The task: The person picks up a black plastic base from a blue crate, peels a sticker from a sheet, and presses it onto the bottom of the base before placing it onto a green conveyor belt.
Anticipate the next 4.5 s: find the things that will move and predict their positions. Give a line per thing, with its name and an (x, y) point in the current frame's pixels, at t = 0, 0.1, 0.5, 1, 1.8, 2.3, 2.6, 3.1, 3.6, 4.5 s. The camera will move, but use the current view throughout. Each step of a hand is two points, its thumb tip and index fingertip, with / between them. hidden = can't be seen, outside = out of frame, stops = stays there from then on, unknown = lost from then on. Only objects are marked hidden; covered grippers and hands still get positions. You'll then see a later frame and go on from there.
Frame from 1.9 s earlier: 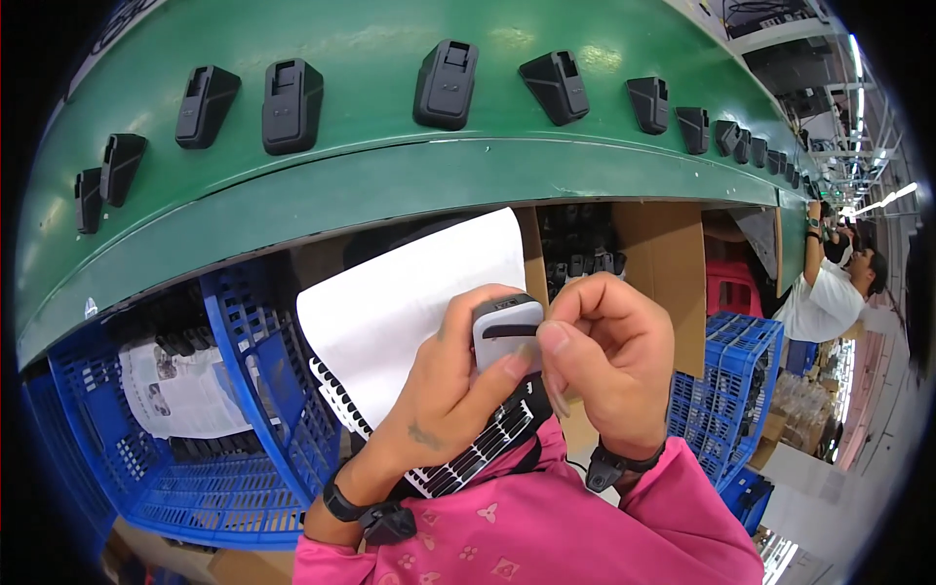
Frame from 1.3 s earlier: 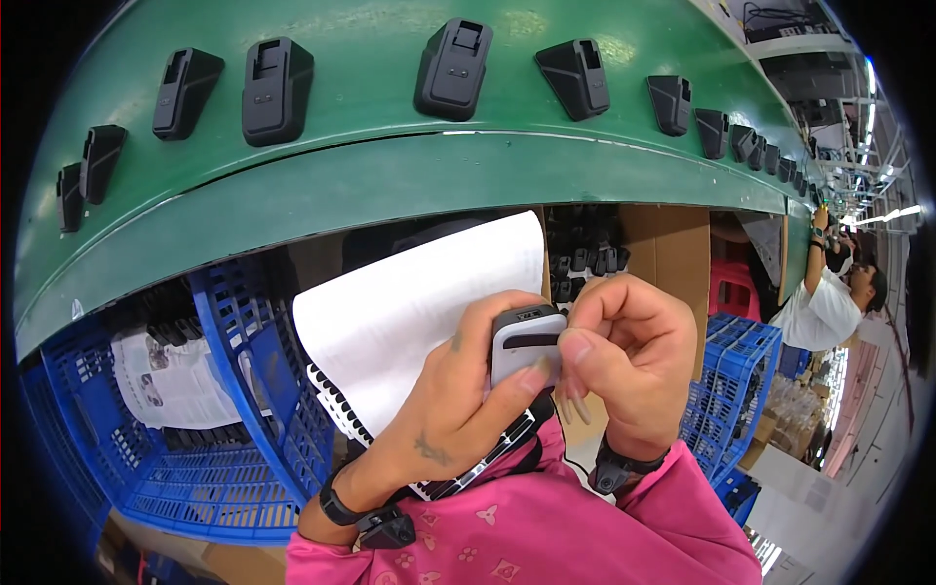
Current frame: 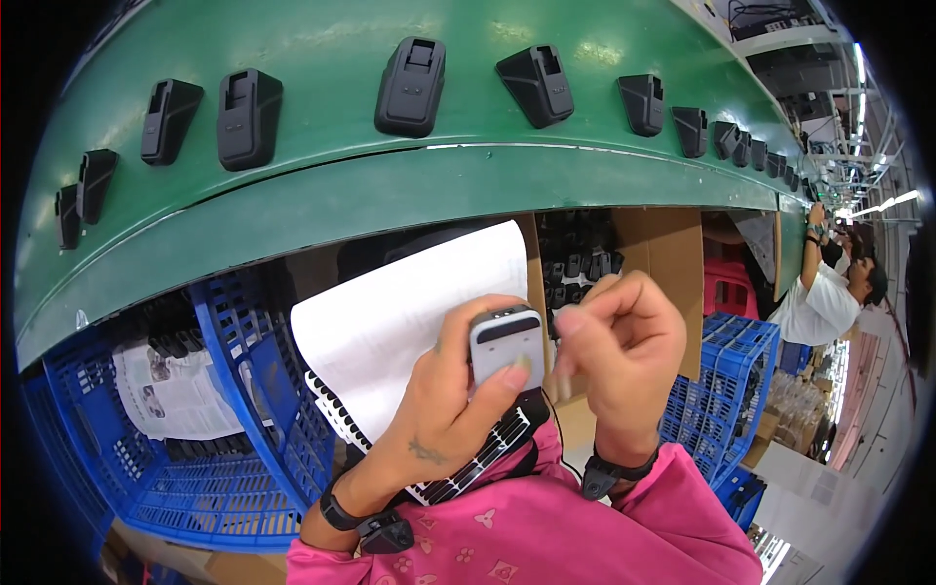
black plastic base with grey bottom: (506, 348) (500, 347) (499, 428) (138, 384) hidden hidden hidden hidden hidden hidden
black plastic base with grey bottom: (67, 215) (67, 215) (67, 215) (67, 215) (67, 215) (67, 215) (109, 144) (170, 84) (454, 416) (482, 372)
left hand: (520, 369)/(509, 303) (511, 364)/(493, 290) (486, 501)/(481, 425) (143, 379)/(138, 383) (94, 349)/(72, 341) (130, 152)/(107, 152) (157, 118)/(129, 138) (199, 83)/(184, 72) (463, 446)/(432, 340) (487, 394)/(479, 317)
right hand: (576, 307)/(587, 317) (599, 295)/(593, 306) (538, 344)/(500, 361) (622, 226)/(607, 226) (606, 324)/(604, 330) (579, 346)/(579, 344) (519, 393)/(524, 375) (504, 399)/(519, 367) (509, 394)/(521, 390) (516, 375)/(527, 366)

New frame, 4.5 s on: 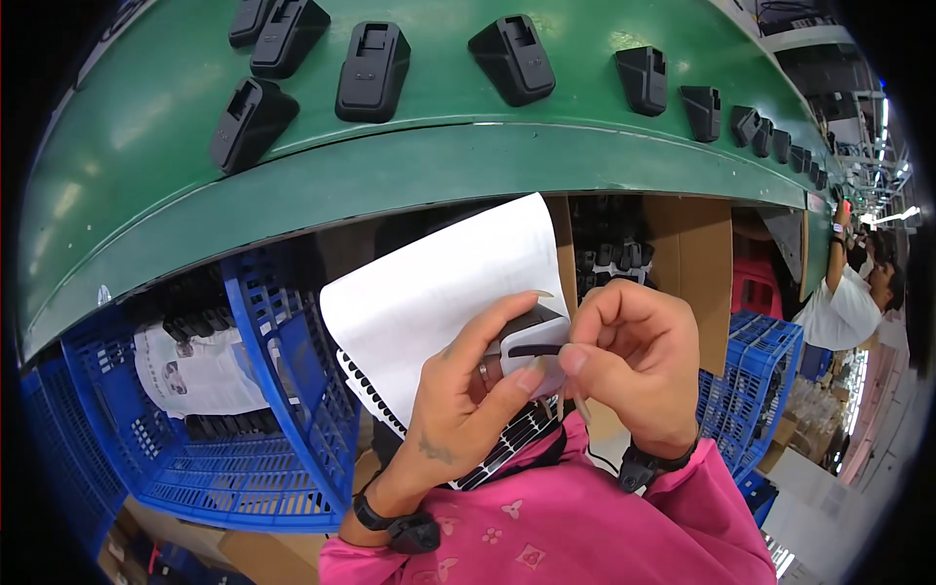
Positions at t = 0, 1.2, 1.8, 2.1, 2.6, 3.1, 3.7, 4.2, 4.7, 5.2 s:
black plastic base with grey bottom: (532, 348) (534, 354) (534, 350) (535, 351) (520, 348) (530, 370) (541, 378) (480, 325) (487, 330) (530, 365)
black strip sticker: (535, 350) (535, 347) (534, 344) (535, 342) (518, 329) (500, 369) (512, 375) (505, 384) (507, 386) hidden
left hand: (534, 372)/(530, 293) (539, 379)/(529, 297) (541, 378)/(530, 298) (540, 377)/(531, 301) (530, 369)/(517, 299) (548, 383)/(538, 317) (545, 377)/(550, 318) (499, 348)/(506, 291) (510, 340)/(516, 289) (557, 377)/(528, 331)
right hand: (568, 352)/(579, 343) (570, 348)/(580, 340) (567, 344)/(577, 336) (564, 341)/(581, 335) (545, 378)/(550, 356) (562, 388)/(574, 369) (569, 388)/(580, 363) (511, 423)/(509, 395) (505, 430)/(517, 429) (581, 371)/(589, 360)

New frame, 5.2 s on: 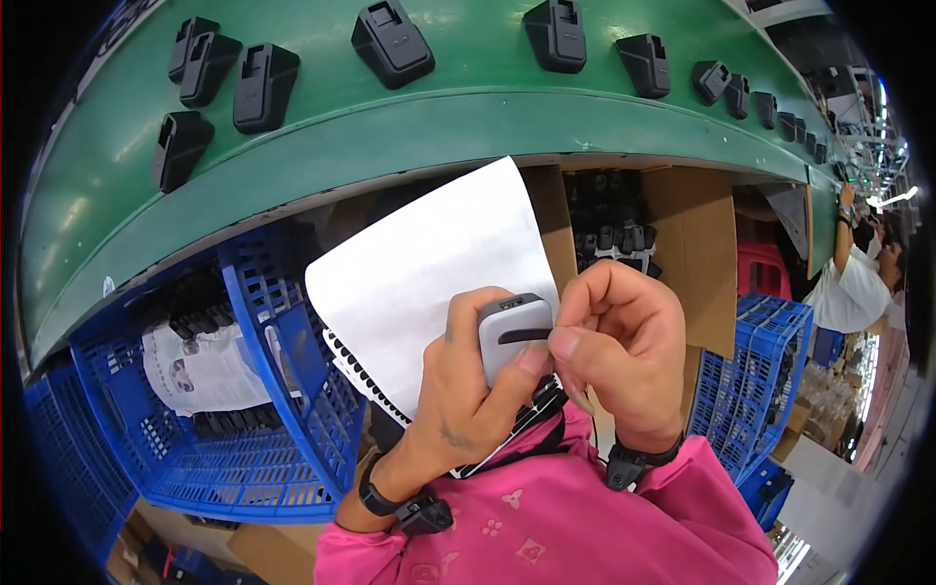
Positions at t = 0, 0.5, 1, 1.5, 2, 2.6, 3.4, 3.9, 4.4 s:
black plastic base with grey bottom: (515, 338) (524, 340) (530, 342) (528, 341) (529, 342) (524, 337) (528, 339) (521, 351) (216, 337)
left hand: (540, 347)/(509, 300) (549, 352)/(517, 302) (552, 354)/(523, 302) (555, 352)/(524, 302) (556, 354)/(526, 305) (527, 346)/(519, 302) (523, 337)/(523, 299) (545, 402)/(484, 283) (230, 346)/(202, 328)
right hand: (560, 335)/(569, 323) (564, 327)/(570, 318) (567, 330)/(573, 322) (565, 327)/(571, 318) (567, 329)/(571, 319) (558, 326)/(567, 315) (581, 303)/(550, 280) (552, 292)/(532, 290) (437, 388)/(430, 385)

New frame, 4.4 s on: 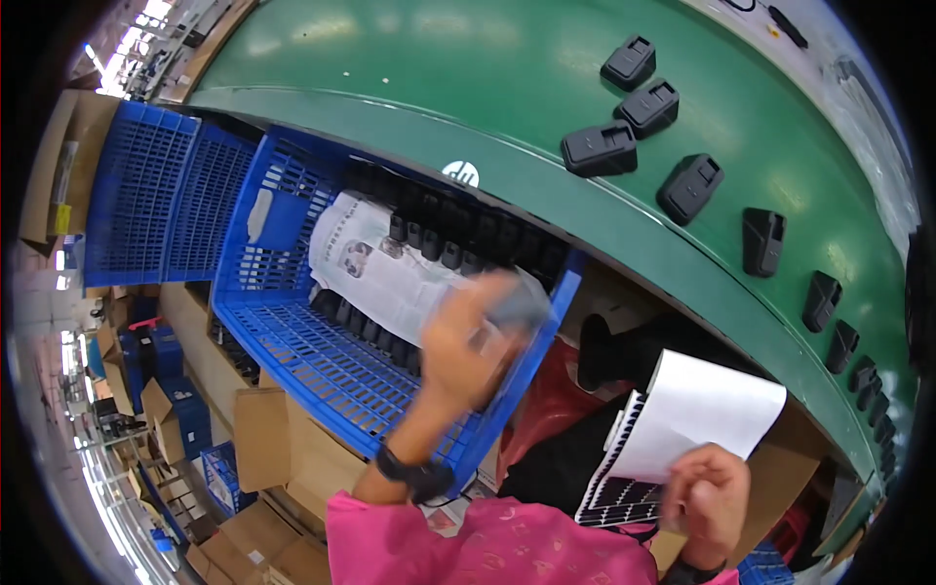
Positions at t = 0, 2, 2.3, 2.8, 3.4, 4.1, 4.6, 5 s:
black plastic base with grey bottom: (600, 149) (707, 435) (707, 436) (706, 453) (709, 463) (714, 458) (711, 457) (722, 477)
black strip sticker: hidden hidden hidden (737, 455) (738, 452) (735, 450) (731, 441) (715, 475)
left hand: (522, 327)/(500, 287) (732, 447)/(738, 401) (736, 443)/(735, 397) (722, 465)/(737, 426) (725, 472)/(739, 432) (728, 459)/(737, 427) (728, 450)/(735, 421) (729, 477)/(743, 428)
right hand: (703, 485)/(678, 477) (649, 489)/(673, 480) (654, 519)/(667, 519) (750, 466)/(754, 465) (751, 463)/(756, 460) (750, 457)/(753, 461) (751, 458)/(749, 465) (735, 487)/(746, 469)

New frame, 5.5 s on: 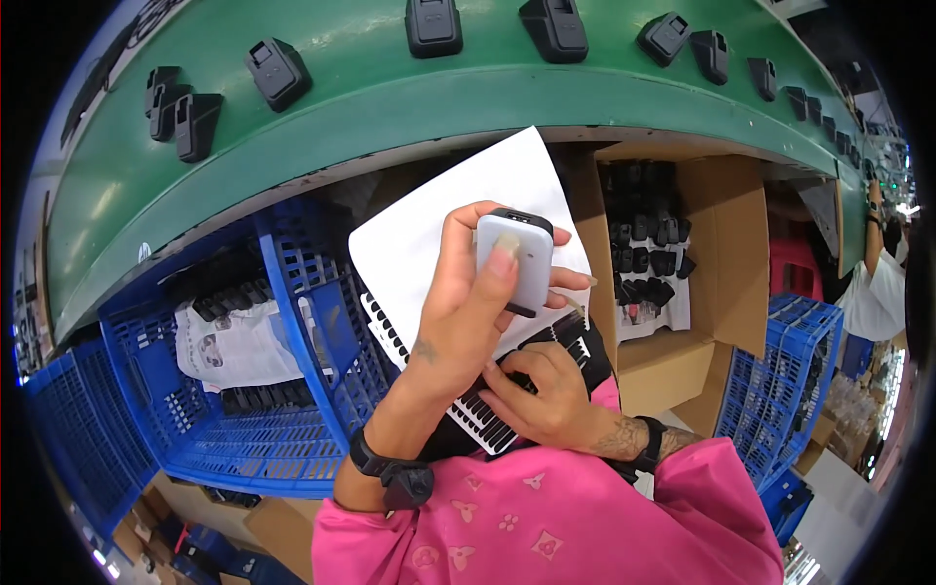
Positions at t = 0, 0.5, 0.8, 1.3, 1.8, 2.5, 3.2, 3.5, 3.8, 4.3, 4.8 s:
black plastic base with grey bottom: (513, 262) (516, 254) (527, 264) (538, 274) (538, 274) (537, 272) (521, 276) (512, 316) (225, 306) (204, 314) hidden
black strip sticker: (521, 310) (528, 301) (553, 308) hidden hidden hidden hidden hidden hidden hidden hidden
black strip sticker: hidden hidden (577, 299) (534, 256) (533, 256) (534, 258) (525, 250) hidden hidden hidden hidden
left hand: (506, 246)/(521, 216) (494, 242)/(538, 214) (544, 271)/(536, 235) (553, 289)/(536, 237) (554, 291)/(537, 237) (536, 278)/(537, 238) (541, 302)/(499, 223) (509, 368)/(474, 259) (237, 320)/(216, 301) (209, 309)/(202, 317) (150, 284)/(136, 282)
right hand: (499, 388)/(493, 365) (493, 402)/(509, 394) (589, 319)/(608, 305) (568, 256)/(581, 246) (568, 257)/(579, 245) (567, 256)/(583, 250) (562, 251)/(547, 236) (540, 230)/(521, 257) (525, 226)/(514, 246) (724, 204)/(719, 213) (684, 233)/(680, 243)

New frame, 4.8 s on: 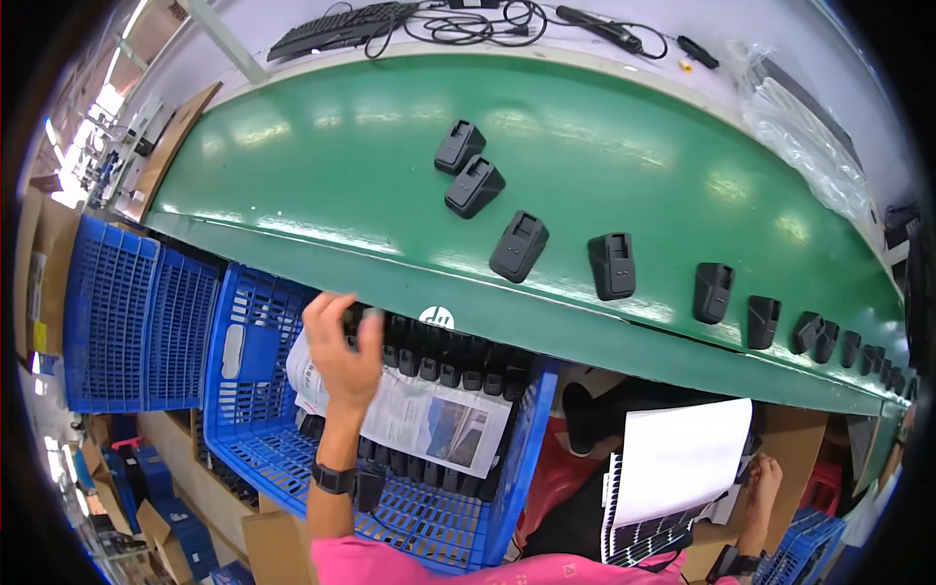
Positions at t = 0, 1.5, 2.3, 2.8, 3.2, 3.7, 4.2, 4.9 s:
black plastic base with grey bottom: (712, 291) (712, 291) (700, 273) (715, 496) (713, 465) (726, 457) (710, 481) (708, 481)
black strip sticker: hidden hidden hidden hidden hidden (694, 529) (735, 483) (732, 470)
left hand: (369, 308)/(351, 292) (665, 222)/(620, 168) (716, 263)/(689, 209) (739, 508)/(744, 466) (732, 480)/(741, 439) (745, 464)/(743, 420) (729, 490)/(731, 451) (730, 487)/(726, 451)
right hand: (765, 454)/(759, 460) (743, 476)/(740, 478) (728, 495)/(729, 494) (691, 510)/(714, 489) (696, 508)/(712, 496) (700, 534)/(711, 532) (752, 489)/(752, 488) (748, 472)/(747, 472)

